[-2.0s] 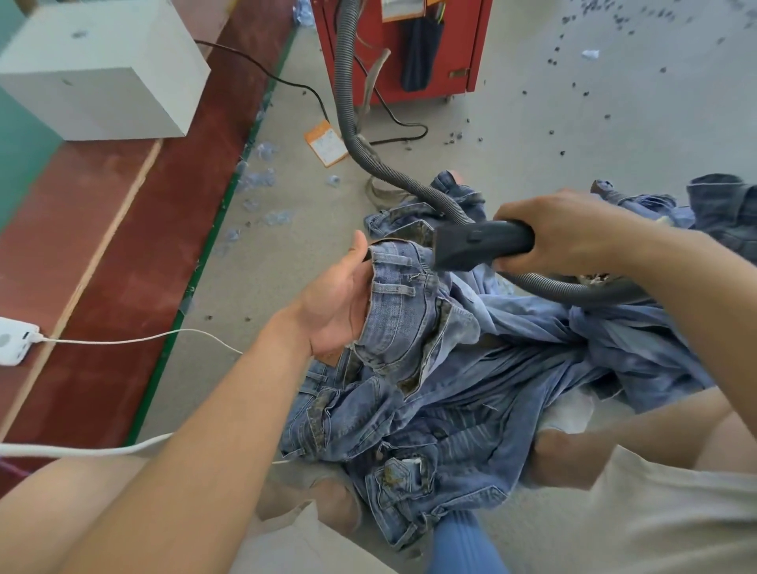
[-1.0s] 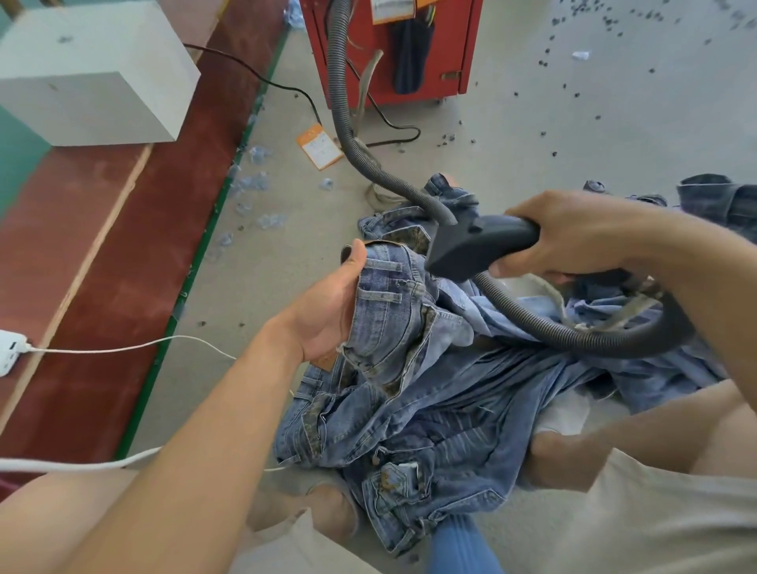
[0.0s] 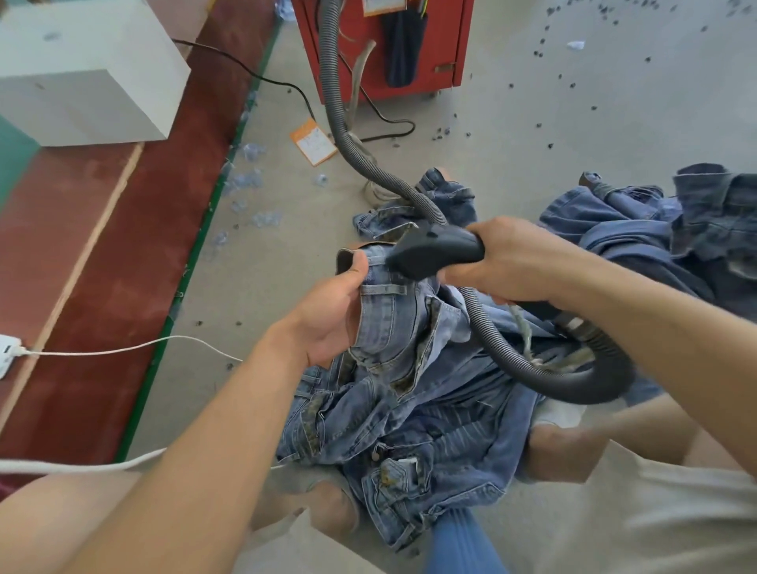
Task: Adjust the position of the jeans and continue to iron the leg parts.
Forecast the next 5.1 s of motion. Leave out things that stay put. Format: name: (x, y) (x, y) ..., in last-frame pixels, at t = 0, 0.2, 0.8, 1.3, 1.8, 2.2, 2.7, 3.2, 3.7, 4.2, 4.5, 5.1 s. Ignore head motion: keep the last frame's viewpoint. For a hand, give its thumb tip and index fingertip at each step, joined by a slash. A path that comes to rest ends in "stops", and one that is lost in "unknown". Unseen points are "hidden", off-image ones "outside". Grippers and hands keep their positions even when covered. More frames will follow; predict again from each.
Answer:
black handheld tool with gray hose: (440, 249) (462, 234) (471, 244) (449, 234) (452, 245) (429, 250) (426, 250) (457, 271) (464, 265) (475, 280) (448, 257) (449, 252)
blue jeans with patterned pocket flaps: (416, 322) (415, 321) (413, 317) (421, 317) (420, 316) (418, 314) (425, 317) (415, 315) (420, 309) (418, 310) (422, 308) (429, 310)
left hand: (367, 256)/(406, 271) (362, 255)/(403, 271) (351, 248)/(399, 260) (323, 242)/(406, 257) (333, 242)/(410, 246) (323, 233)/(405, 248) (339, 238)/(411, 250) (385, 296)/(387, 277) (393, 311)/(389, 300) (380, 262)/(393, 269) (382, 264)/(397, 272) (373, 239)/(435, 269)
right hand: (441, 274)/(455, 265) (462, 260)/(479, 253) (479, 267)/(491, 254) (446, 261)/(467, 259) (450, 264)/(471, 270) (428, 273)/(452, 276) (428, 276)/(443, 268) (464, 294)/(476, 279) (469, 290)/(479, 274) (488, 291)/(496, 275) (456, 283)/(461, 260) (459, 275)/(465, 255)

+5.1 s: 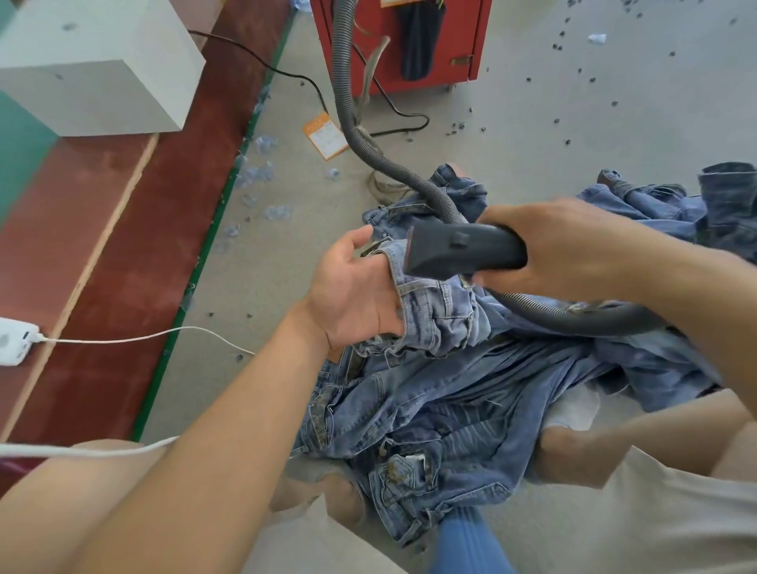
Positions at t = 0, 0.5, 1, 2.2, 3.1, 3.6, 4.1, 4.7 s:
black handheld tool with gray hose: (467, 249) (471, 261) (491, 264) (430, 302) (449, 264) (464, 278) (489, 212) (461, 302)
blue jeans with patterned pocket flaps: (444, 308) (449, 309) (434, 293) (418, 262) (419, 290) (424, 306) (435, 310) (411, 286)
left hand: (389, 234)/(451, 266) (384, 229)/(454, 259) (381, 248)/(395, 229) (352, 229)/(371, 221) (351, 244)/(368, 237) (377, 247)/(393, 250) (383, 267)/(400, 285) (366, 256)/(403, 266)
right hand: (476, 272)/(483, 252) (481, 282)/(491, 262) (503, 282)/(507, 263) (452, 311)/(435, 289) (470, 281)/(463, 259) (485, 302)/(479, 275) (487, 242)/(508, 213) (463, 323)/(475, 294)

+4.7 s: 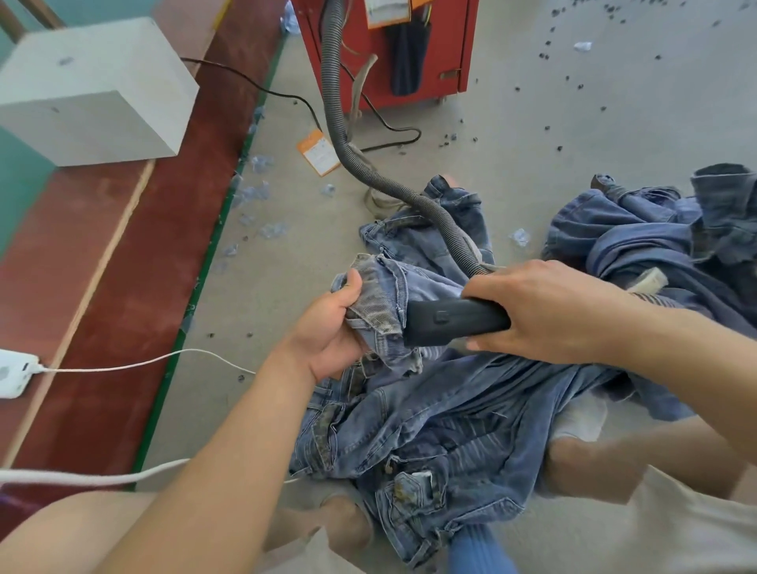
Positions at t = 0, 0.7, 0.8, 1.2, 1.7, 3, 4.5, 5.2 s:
black handheld tool with gray hose: (458, 318) (453, 264) (469, 232) (475, 227) (467, 264) (493, 215) (475, 301) (456, 325)
blue jeans with patterned pocket flaps: (408, 302) (423, 322) (433, 320) (442, 327) (437, 348) (433, 325) (427, 350) (423, 363)
left hand: (362, 274)/(399, 283) (373, 281)/(418, 287) (395, 293)/(424, 300) (405, 332)/(430, 311) (414, 355)/(431, 337) (407, 331)/(420, 307) (368, 301)/(407, 309) (369, 294)/(417, 305)
right hand: (461, 340)/(472, 310) (447, 278)/(474, 275) (461, 248)/(487, 249) (468, 240)/(490, 248) (471, 290)/(493, 285) (486, 237)/(503, 250) (482, 329)/(499, 315) (459, 339)/(478, 331)

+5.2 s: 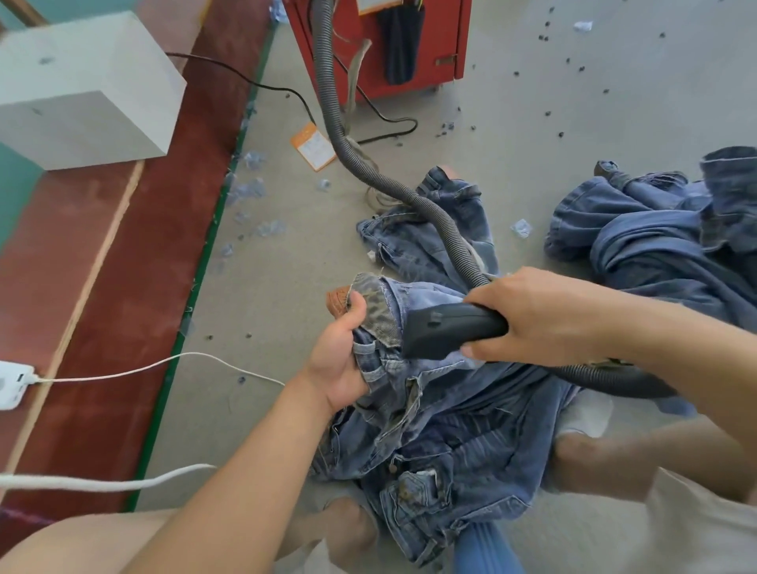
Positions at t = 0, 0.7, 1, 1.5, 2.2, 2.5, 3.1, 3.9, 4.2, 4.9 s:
black handheld tool with gray hose: (457, 327) (442, 282) (446, 310) (451, 292) (455, 326) (458, 318) (451, 329) (440, 282) (473, 279) (449, 286)
blue jeans with patterned pocket flaps: (423, 365) (433, 354) (427, 364) (431, 360) (428, 365) (427, 364) (432, 369) (442, 352) stops
left hand: (366, 295)/(416, 305) (384, 298)/(424, 310) (380, 292)/(425, 304) (390, 302)/(424, 317) (390, 297)/(415, 313) (391, 297)/(420, 319) (394, 298)/(422, 317) (410, 339)/(429, 321) (387, 294)/(412, 291) (382, 300)/(413, 301)
right hand: (459, 342)/(480, 333) (438, 298)/(465, 291) (442, 326)/(476, 319) (448, 312)/(475, 303) (469, 337)/(470, 317) (482, 317)/(464, 304) (481, 313)/(458, 311) (449, 306)/(465, 292) (484, 303)/(490, 287) (456, 306)/(471, 294)

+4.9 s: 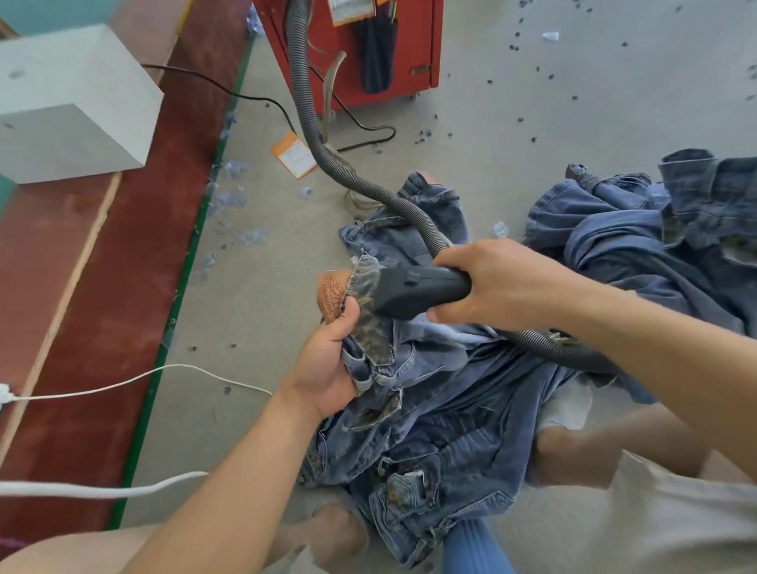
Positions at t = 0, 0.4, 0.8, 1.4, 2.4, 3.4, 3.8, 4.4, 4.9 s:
black handheld tool with gray hose: (423, 289) (460, 243) (452, 257) (445, 280) (436, 279) (431, 270) (438, 289) (439, 302) (439, 301)
blue jeans with patterned pocket flaps: (416, 353) (412, 337) (408, 339) (408, 349) (423, 353) (425, 359) (422, 362) (415, 363) (415, 362)
left hand: (361, 304)/(392, 304) (358, 319)/(349, 311) (330, 302)/(344, 322) (346, 334)/(343, 331) (384, 332)/(390, 321) (384, 336)/(389, 331) (383, 336)/(389, 332) stops
right hand: (431, 307)/(445, 295) (455, 265)/(481, 260) (447, 281)/(470, 268) (447, 300)/(466, 285) (436, 298)/(453, 295) (431, 293)/(445, 287) (445, 311)/(456, 296) (459, 320)/(448, 303) (461, 315)/(445, 297)

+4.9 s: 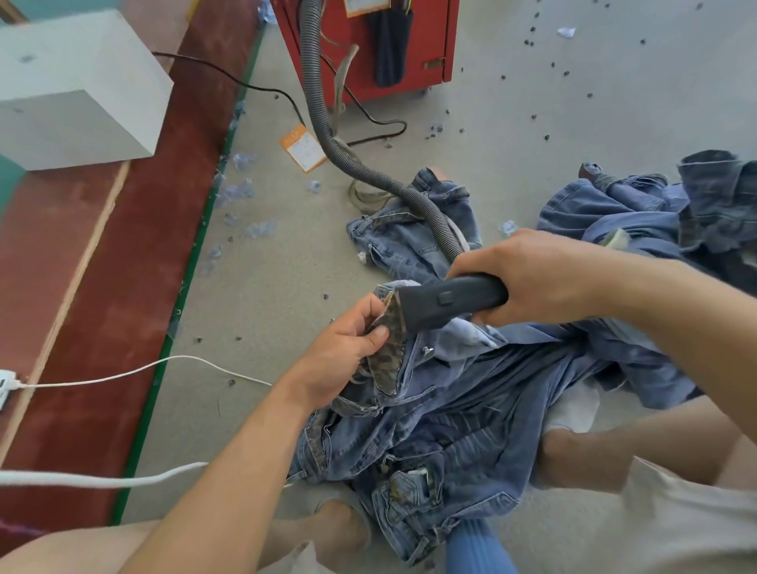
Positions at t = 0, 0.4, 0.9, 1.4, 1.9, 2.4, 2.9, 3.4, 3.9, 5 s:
black handheld tool with gray hose: (453, 299) (456, 299) (457, 277) (458, 277) (452, 305) (453, 299) (450, 294) (454, 281) (473, 208) (452, 215)
blue jeans with patterned pocket flaps: (426, 361) (427, 363) (437, 358) (437, 354) (422, 356) (423, 353) (418, 344) (420, 340) (418, 310) (415, 331)
left hand: (389, 333)/(398, 330) (384, 340)/(394, 336) (388, 347)/(402, 343) (382, 327)/(393, 321) (361, 300)/(375, 291) (377, 300)/(373, 301) (339, 308)/(337, 293) (339, 306)/(339, 290) (354, 298)/(316, 254) (319, 296)/(379, 268)
right hand: (475, 314)/(459, 295) (479, 320)/(462, 296) (479, 302)/(469, 281) (480, 296)/(463, 273) (474, 311)/(451, 295) (476, 308)/(455, 290) (470, 307)/(453, 286) (473, 298)/(456, 276) (474, 241)/(479, 215) (453, 251)/(458, 226)

